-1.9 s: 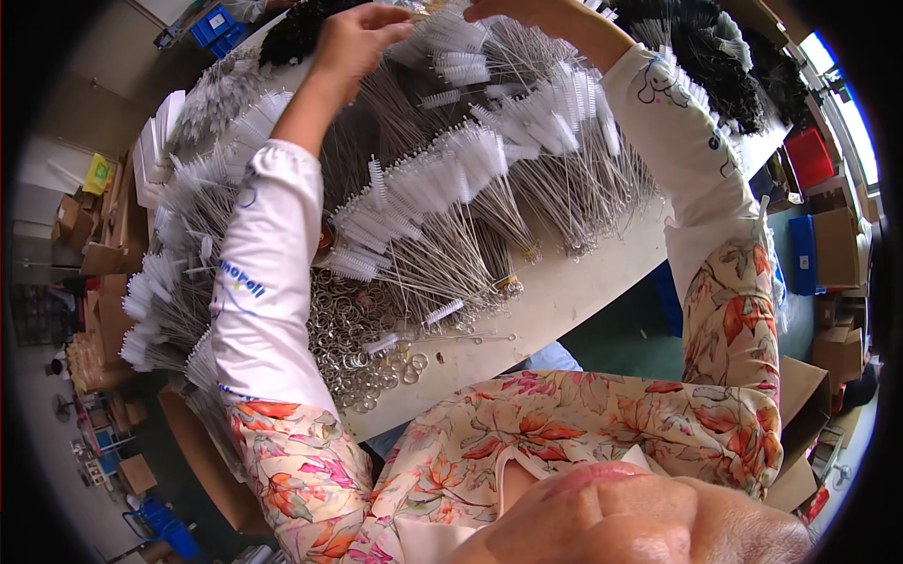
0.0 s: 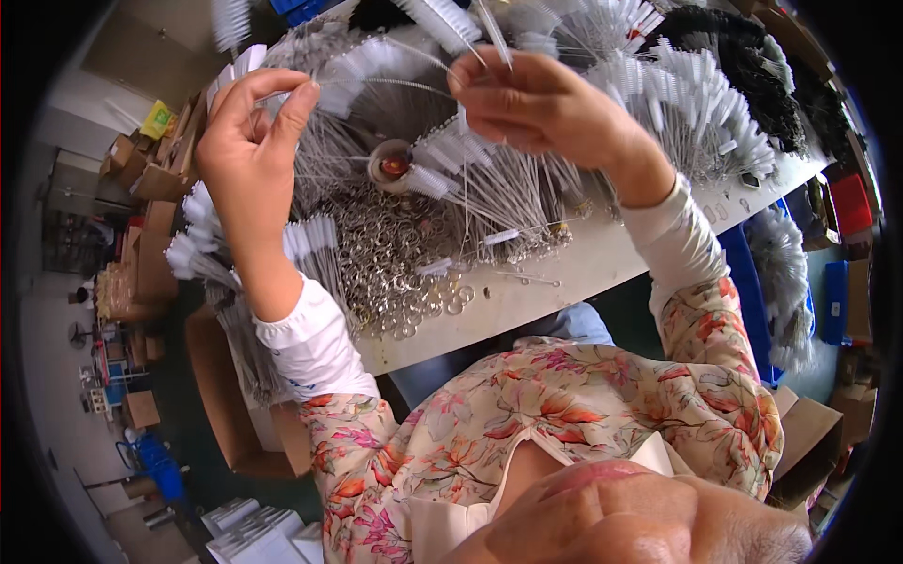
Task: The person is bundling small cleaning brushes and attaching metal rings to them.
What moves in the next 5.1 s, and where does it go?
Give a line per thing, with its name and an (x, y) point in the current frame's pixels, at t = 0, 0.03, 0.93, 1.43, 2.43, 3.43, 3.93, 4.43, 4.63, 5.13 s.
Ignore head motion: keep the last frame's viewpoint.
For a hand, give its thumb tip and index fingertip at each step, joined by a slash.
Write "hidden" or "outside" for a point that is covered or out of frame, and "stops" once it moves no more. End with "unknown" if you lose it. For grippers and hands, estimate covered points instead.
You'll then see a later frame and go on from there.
bundle of white cleaning brushes: (473, 49) (467, 59) (456, 253) (480, 189) (476, 206) (508, 205) (466, 223) (482, 229) (486, 233) (478, 227)
large white bristle brush: (231, 31) (203, 48) (290, 158) (341, 216) (359, 269) (330, 307) (339, 279) (337, 276) (334, 277) (359, 261)
left hand: (317, 85)/(304, 77) (315, 100)/(297, 87) (240, 225)/(254, 223) (400, 263)/(437, 265) (426, 281)/(427, 273) (428, 287)/(420, 282) (434, 290)/(433, 282) (428, 288)/(424, 273) (426, 288)/(424, 273) (431, 280)/(429, 263)
right hand: (469, 92)/(463, 106) (464, 108)/(458, 125) (445, 303)/(442, 312) (442, 210)/(426, 210) (425, 226)/(423, 233) (441, 222)/(434, 212) (420, 257)/(412, 251) (425, 262)/(420, 252) (427, 267)/(425, 252) (429, 252)/(432, 240)

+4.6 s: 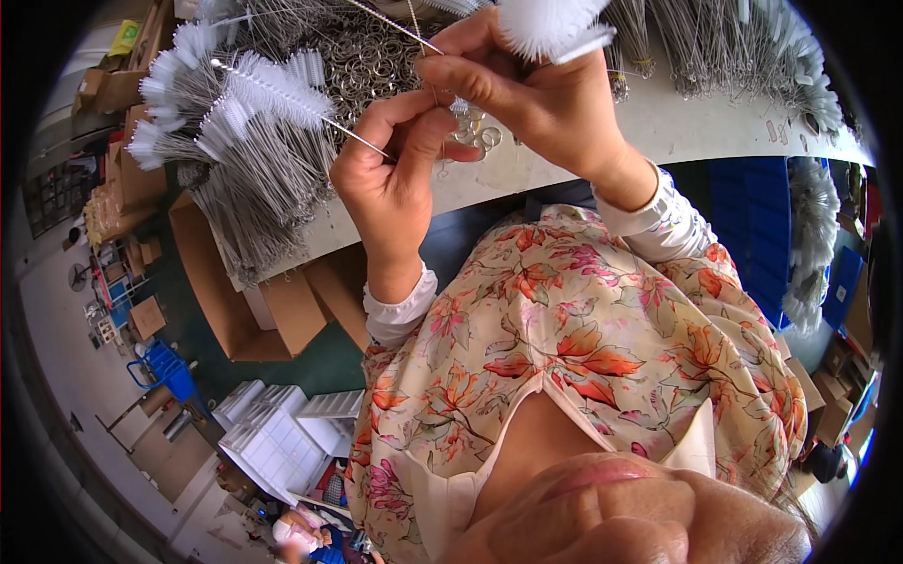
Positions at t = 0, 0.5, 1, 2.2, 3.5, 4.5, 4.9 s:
bundle of white cleaning brushes: (543, 39) (527, 37) (523, 32) (494, 36) (516, 66) stops
large white bristle brush: (299, 104) (340, 83) (329, 81) (162, 96) (164, 112) (165, 103) (182, 92)
left hand: (439, 115)/(438, 95) (447, 108)/(444, 86) (451, 105)/(446, 85) (311, 52)/(319, 52) (335, 62)/(335, 55) (305, 62)/(315, 50) (322, 61)/(332, 53)
right hand: (444, 79)/(442, 59) (447, 63)/(452, 48) (441, 43)/(453, 32) (458, 64)/(456, 85) (447, 110)/(439, 102) (445, 112)/(441, 107) (447, 106)/(440, 99)

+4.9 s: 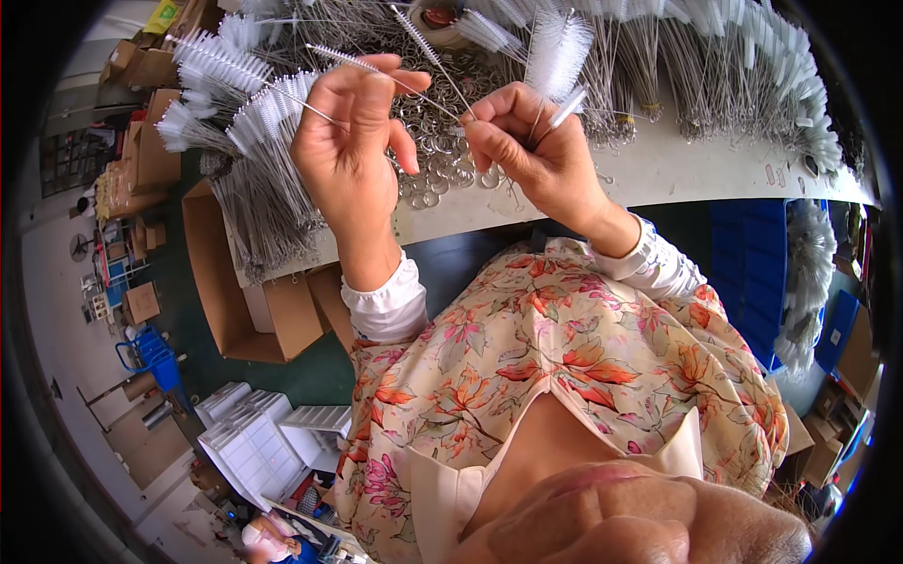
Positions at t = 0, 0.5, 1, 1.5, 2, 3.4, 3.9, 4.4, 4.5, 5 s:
bundle of white cleaning brushes: (543, 106) (548, 113) (549, 110) (560, 98) (654, 72) outside outside (470, 1) (435, 25) (343, 194)
large white bristle brush: (247, 73) (252, 72) (274, 46) (319, 23) hidden hidden (443, 79) (348, 71) (298, 69) hidden
left hand: (377, 74)/(386, 69) (389, 80)/(404, 79) (397, 71)/(413, 75) (460, 71)/(462, 68) unknown
right hand: (477, 131)/(470, 125) (477, 145)/(450, 131) (482, 144)/(452, 127) (500, 117)/(469, 122) (630, 86)/(594, 78) outside outside unknown

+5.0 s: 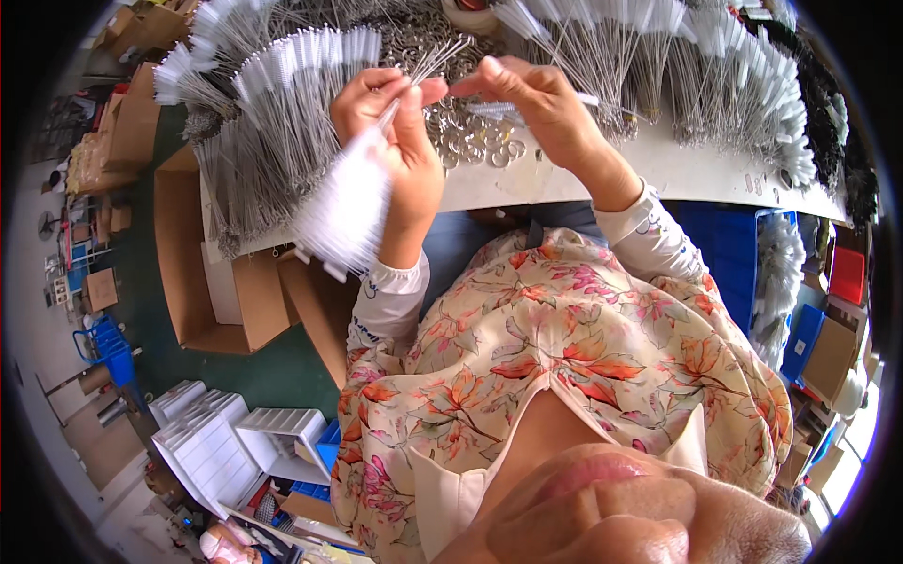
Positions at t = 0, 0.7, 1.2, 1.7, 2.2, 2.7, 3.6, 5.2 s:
bundle of white cleaning brushes: (378, 134) (516, 198) (650, 166) (562, 164) (583, 173) (589, 169) (577, 173) (538, 174)
metal split ring: hidden hidden (490, 166) (478, 151) (499, 165) (499, 168) (495, 166) (459, 192)
left hand: (412, 92)/(405, 82) (501, 210)/(484, 149) (498, 177)/(497, 167) (469, 141)/(486, 143) (494, 152)/(501, 138) (496, 170)/(504, 142) (494, 169)/(500, 136) (339, 91)/(323, 91)
right hand: (480, 73)/(462, 88) (499, 196)/(494, 192) (579, 176)/(576, 173) (547, 156)/(531, 163) (520, 191)/(515, 178) (524, 198)/(515, 184) (518, 193)/(513, 182) (484, 196)/(471, 187)

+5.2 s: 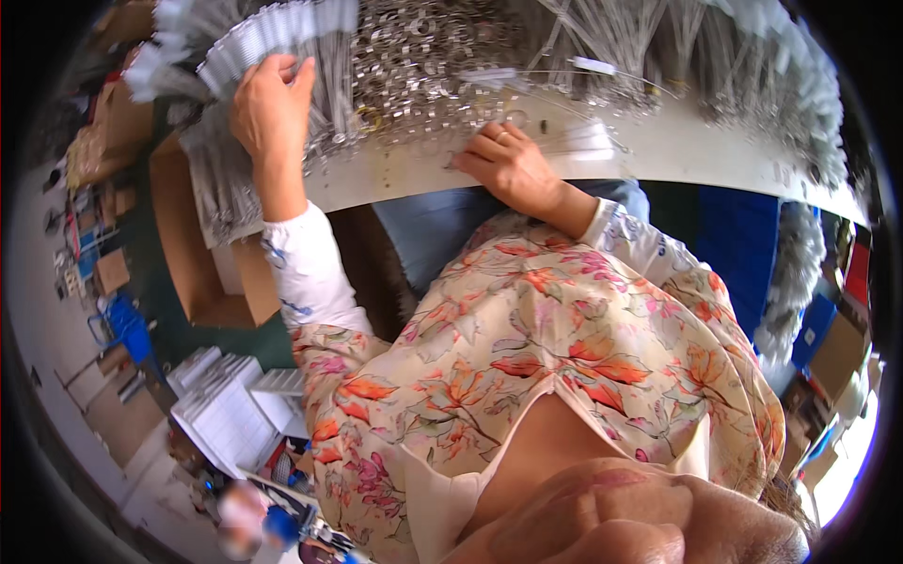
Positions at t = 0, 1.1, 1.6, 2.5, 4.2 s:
left hand: (313, 64)/(296, 65) (231, 149)/(220, 158) (216, 165)/(219, 171) (179, 194)/(192, 181) unknown
right hand: (482, 169)/(467, 159) (674, 24)/(681, 14) (757, 53)/(764, 53) (819, 114)/(815, 115) unknown

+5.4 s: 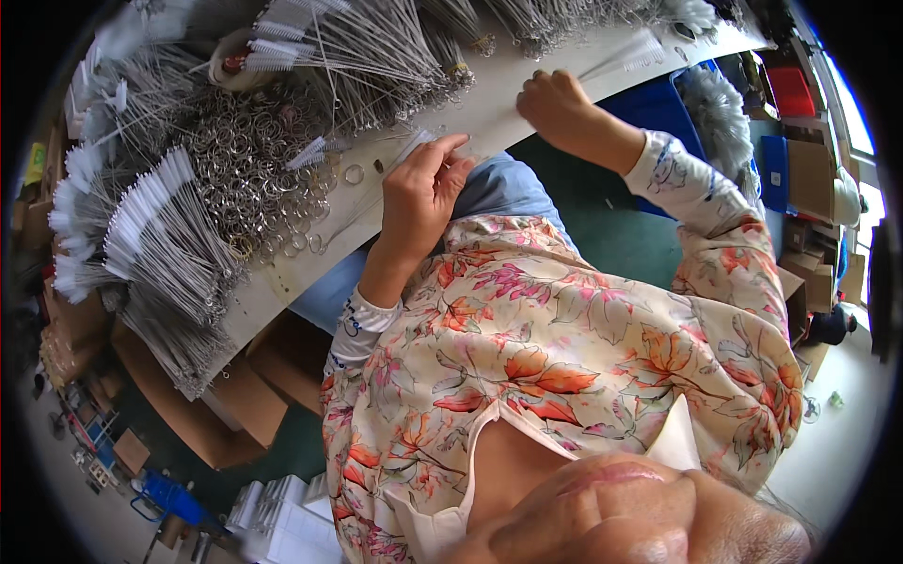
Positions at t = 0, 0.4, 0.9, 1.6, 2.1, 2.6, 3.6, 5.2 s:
bundle of white cleaning brushes: (374, 190) (374, 190) (380, 193) (289, 233) (231, 209) (203, 183) (174, 179) (343, 349)
metal split ring: (316, 245) (316, 245) (320, 246) (257, 255) (188, 207) (138, 152) (83, 175) hidden
small bunch of thin brushes: (600, 70) (504, 192) (519, 130) (343, 229) (290, 244) (284, 221) (284, 233) hidden
left hand: (470, 161)/(463, 140) (447, 202)/(434, 187) (321, 248)/(310, 250) (254, 263)/(226, 233) (193, 217)/(146, 181) (107, 175)/(130, 137) (49, 179)/(70, 142) (343, 304)/(340, 302)
right hand: (530, 104)/(535, 102) (446, 194)/(462, 207) (449, 162)/(442, 157) (301, 235)/(298, 231) (186, 194)/(197, 202) (194, 139)/(199, 149) (141, 149)/(134, 116) (343, 79)/(343, 73)

